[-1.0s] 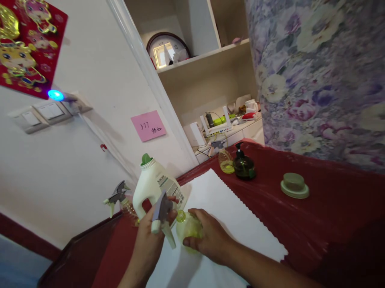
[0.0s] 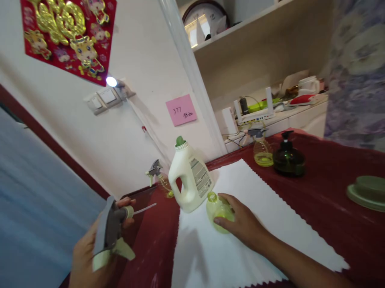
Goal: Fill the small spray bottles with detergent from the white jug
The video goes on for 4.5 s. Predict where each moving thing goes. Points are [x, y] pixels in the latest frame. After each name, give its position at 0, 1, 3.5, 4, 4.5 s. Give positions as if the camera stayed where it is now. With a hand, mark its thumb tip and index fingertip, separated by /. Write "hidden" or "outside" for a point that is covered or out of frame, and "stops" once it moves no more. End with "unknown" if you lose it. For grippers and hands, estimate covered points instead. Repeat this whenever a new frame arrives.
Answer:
white detergent jug with green spout: [190, 178] [190, 178] hidden [152, 217] [158, 219]
gray and pale green trigger spray head: [111, 230] [146, 250] stops
left hand: [132, 216]/[129, 202] [150, 219]/[152, 205] unknown

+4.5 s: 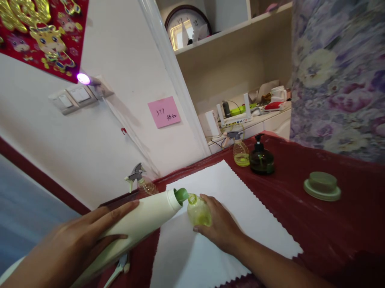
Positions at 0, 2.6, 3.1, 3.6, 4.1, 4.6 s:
white detergent jug with green spout: [123, 232] [128, 207] [130, 215] [131, 224] [133, 237] [135, 232]
small translucent yellow spray bottle: [199, 211] [222, 184] [208, 200] [203, 207] stops
left hand: [124, 231]/[136, 205] [120, 212]/[96, 205] unknown
right hand: [197, 229]/[199, 195] [215, 189]/[227, 170] [205, 211]/[209, 185] [202, 221]/[203, 191] stops

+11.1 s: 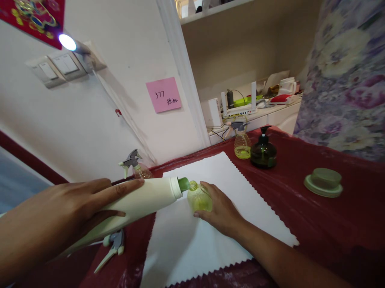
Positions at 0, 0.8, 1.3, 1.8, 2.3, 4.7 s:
white detergent jug with green spout: [123, 208] [124, 208] [124, 208] [124, 208] [124, 208] [162, 169]

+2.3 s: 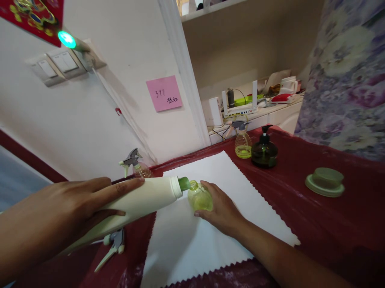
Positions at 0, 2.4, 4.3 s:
white detergent jug with green spout: [124, 207] [163, 168] [161, 168]
gray and pale green trigger spray head: [114, 242] hidden [135, 164]
left hand: [109, 210]/[137, 184] [145, 172]/[132, 158] [143, 160]/[147, 153]

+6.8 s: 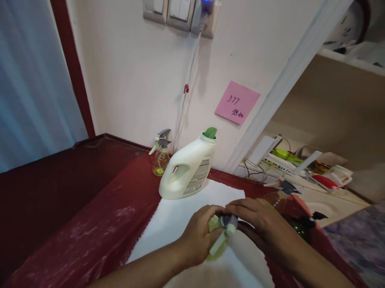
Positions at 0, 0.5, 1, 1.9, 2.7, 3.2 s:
gray and pale green trigger spray head: [228, 225] [221, 214] [223, 209] stops
left hand: [230, 232]/[230, 214] [232, 241]/[227, 219] [234, 240]/[228, 216] [233, 240]/[228, 218] [234, 231]/[225, 219] [236, 227]/[232, 219]
right hand: [233, 220]/[219, 213] [230, 225]/[227, 227] [230, 220]/[232, 228] [230, 222]/[233, 229] stops

